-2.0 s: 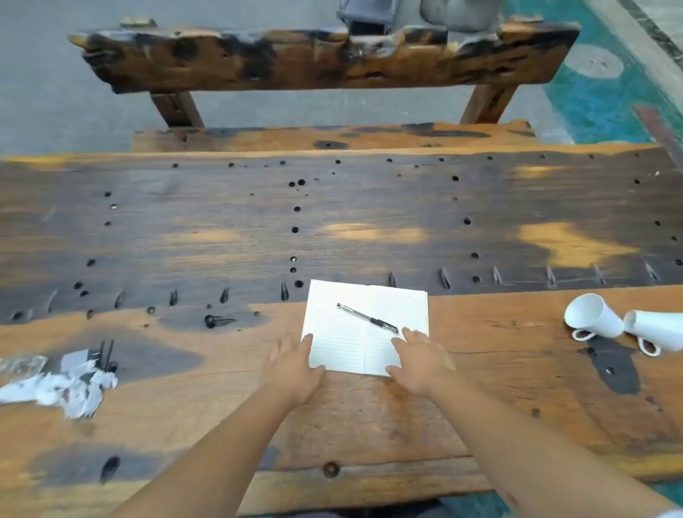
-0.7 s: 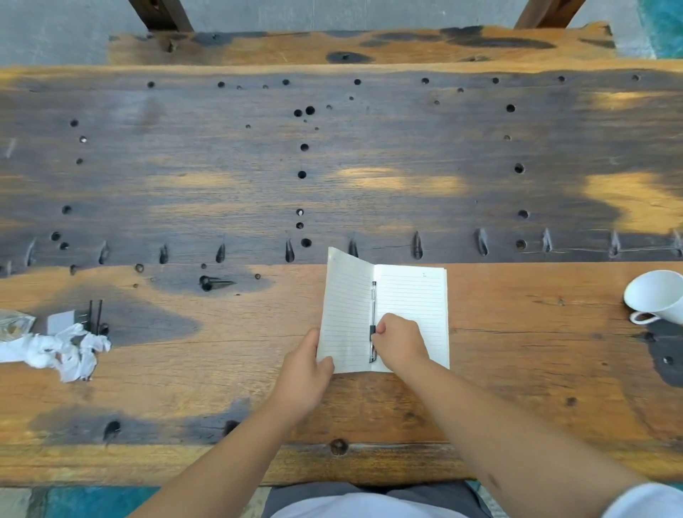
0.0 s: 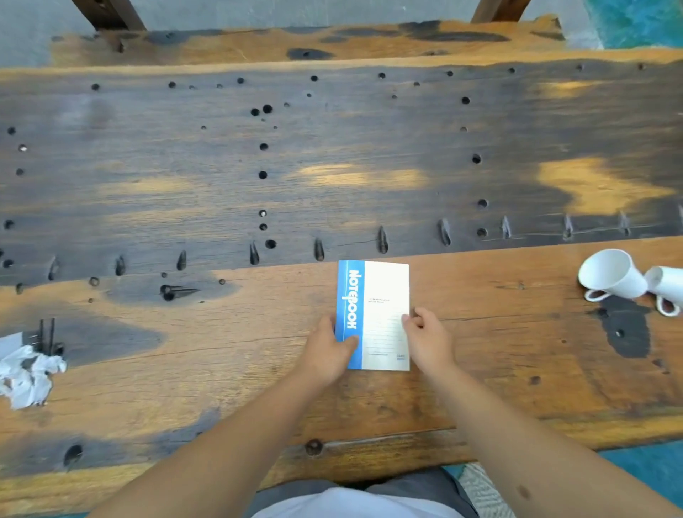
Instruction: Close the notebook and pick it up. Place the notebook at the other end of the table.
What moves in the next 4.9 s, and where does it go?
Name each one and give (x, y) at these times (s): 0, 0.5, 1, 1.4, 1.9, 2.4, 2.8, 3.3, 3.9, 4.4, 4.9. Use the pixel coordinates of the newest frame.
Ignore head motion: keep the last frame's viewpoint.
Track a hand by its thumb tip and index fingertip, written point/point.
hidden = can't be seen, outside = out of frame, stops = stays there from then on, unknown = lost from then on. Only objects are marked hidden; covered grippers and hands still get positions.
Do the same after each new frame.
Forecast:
blue and white notebook: (374, 315) (366, 331) (358, 361) (365, 390) (441, 459) outside outside outside outside outside outside
left hand: (355, 337)/(341, 320) (347, 339)/(350, 330) (335, 383)/(334, 372) (338, 408)/(340, 399) (421, 469)/(423, 458) outside outside outside outside outside outside
right hand: (404, 315)/(406, 313) (385, 334)/(399, 319) (381, 368)/(373, 355) (392, 402)/(387, 390) (472, 514)/(468, 491) outside outside outside outside outside outside

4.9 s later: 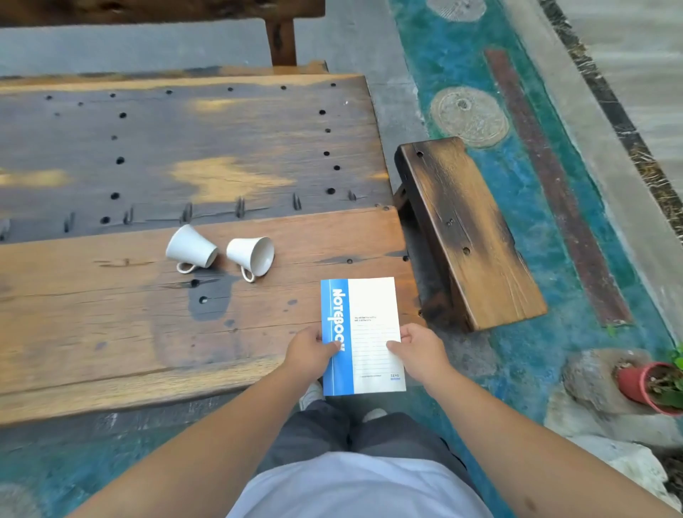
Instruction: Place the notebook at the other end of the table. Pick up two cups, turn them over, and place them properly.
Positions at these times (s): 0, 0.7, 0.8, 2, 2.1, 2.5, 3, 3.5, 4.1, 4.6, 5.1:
blue and white notebook: (362, 336) (371, 313) (371, 313) (363, 305) stops
white cup: (191, 248) (191, 248) (191, 248) (191, 248) (191, 248) (193, 248) (208, 256) (219, 255) (222, 260) (221, 261) (220, 271)
left hand: (337, 342)/(333, 339) (353, 319)/(338, 302) (354, 319)/(343, 298) (252, 314)/(217, 284) (233, 305)/(201, 274) (176, 251)/(154, 223) (185, 263)/(195, 222) (211, 264)/(203, 226) (211, 280)/(211, 228) (210, 280)/(207, 232) (209, 287)/(203, 238)
right hand: (388, 342)/(392, 343) (396, 318)/(402, 318) (395, 318)/(404, 318) (287, 314)/(300, 256) (272, 305)/(288, 250) (237, 275)/(268, 230) (242, 266)/(261, 233) (232, 261)/(258, 228) (235, 265)/(264, 228) (240, 279)/(249, 234) (237, 282)/(250, 238)

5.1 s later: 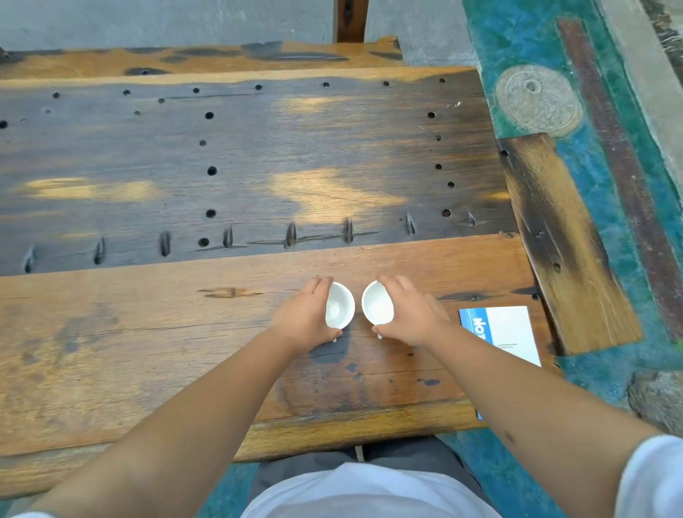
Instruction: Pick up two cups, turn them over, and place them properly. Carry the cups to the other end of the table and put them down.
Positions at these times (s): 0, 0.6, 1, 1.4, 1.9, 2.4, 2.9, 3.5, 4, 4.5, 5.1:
white cup: (335, 305) (348, 334) (309, 398) outside outside outside outside outside outside outside outside
white cup: (380, 303) (406, 321) (367, 356) (244, 500) outside outside outside outside outside outside outside
left hand: (340, 334)/(327, 275) (365, 364)/(329, 299) (342, 420)/(276, 371) outside outside outside outside outside outside outside outside
right hand: (372, 331)/(378, 276) (404, 355)/(398, 286) (381, 397)/(342, 322) outside/(203, 468) outside outside outside outside outside outside outside

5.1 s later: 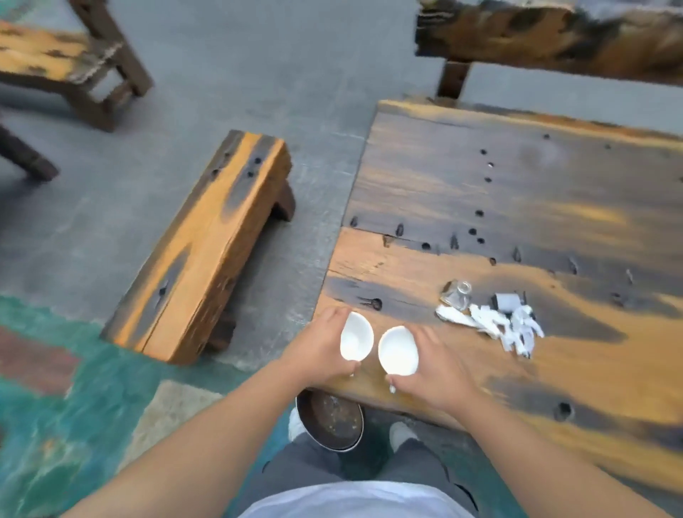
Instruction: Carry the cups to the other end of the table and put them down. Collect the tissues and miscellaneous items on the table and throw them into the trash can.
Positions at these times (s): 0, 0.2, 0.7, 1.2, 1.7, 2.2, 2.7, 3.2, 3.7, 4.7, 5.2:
white cup: (355, 336) (353, 327) (351, 320) stops
white cup: (399, 351) (398, 341) (386, 327) stops
crumpled white tissues: (499, 325) (499, 325) (499, 325) (499, 325) (499, 325) (499, 325) (499, 325) (499, 325) (496, 326) (516, 336) (509, 345)
left hand: (360, 363)/(349, 307) (354, 353)/(353, 301) (350, 344)/(349, 295) (355, 342)/(349, 285) (375, 343)/(369, 291) (411, 388)/(411, 332) (508, 430)/(484, 366) (514, 373)/(496, 331) (493, 357)/(479, 324) (504, 355)/(527, 344) (510, 362)/(518, 341)
right hand: (386, 381)/(401, 327) (379, 364)/(407, 320) (370, 351)/(394, 306) (370, 346)/(400, 299) (392, 360)/(433, 327) (451, 416)/(491, 382) (548, 434)/(571, 394) (539, 385)/(560, 362) (508, 324)/(533, 317) (512, 325)/(514, 334) (517, 339)/(517, 337)

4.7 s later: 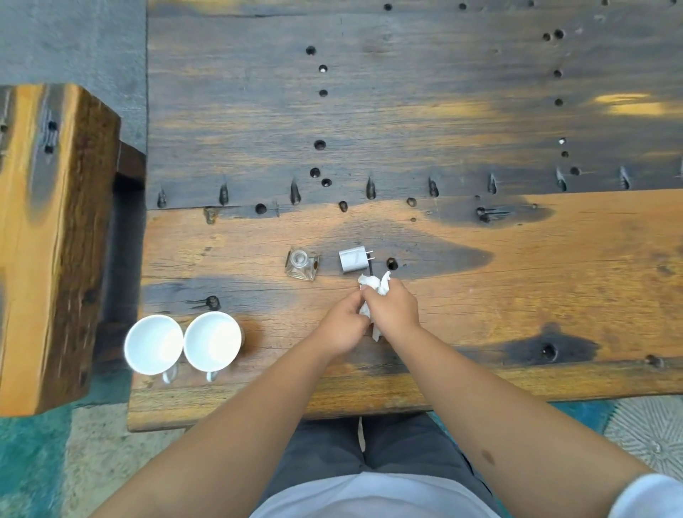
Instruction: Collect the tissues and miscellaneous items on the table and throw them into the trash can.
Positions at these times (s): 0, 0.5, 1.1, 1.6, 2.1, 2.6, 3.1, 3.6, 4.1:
crumpled white tissues: (374, 297) (375, 303) (351, 261) (360, 267) (369, 312) (246, 476) (204, 499) (264, 402) (268, 380)
small clear glass bottle: (302, 263) (302, 263) (303, 261) (312, 265) (309, 353) outside outside (230, 424) (246, 393)
left hand: (359, 327)/(382, 306) (364, 335)/(375, 302) (319, 273)/(286, 245) (324, 273)/(305, 249) (329, 364)/(299, 328) outside outside (235, 421)/(226, 416) (253, 388)/(249, 388)
right hand: (367, 287)/(373, 294) (379, 297)/(383, 291) (331, 270)/(347, 237) (341, 272)/(363, 262) (351, 326)/(370, 306) (223, 517)/(248, 479) outside/(207, 483) (242, 406)/(258, 394) (254, 383)/(259, 384)

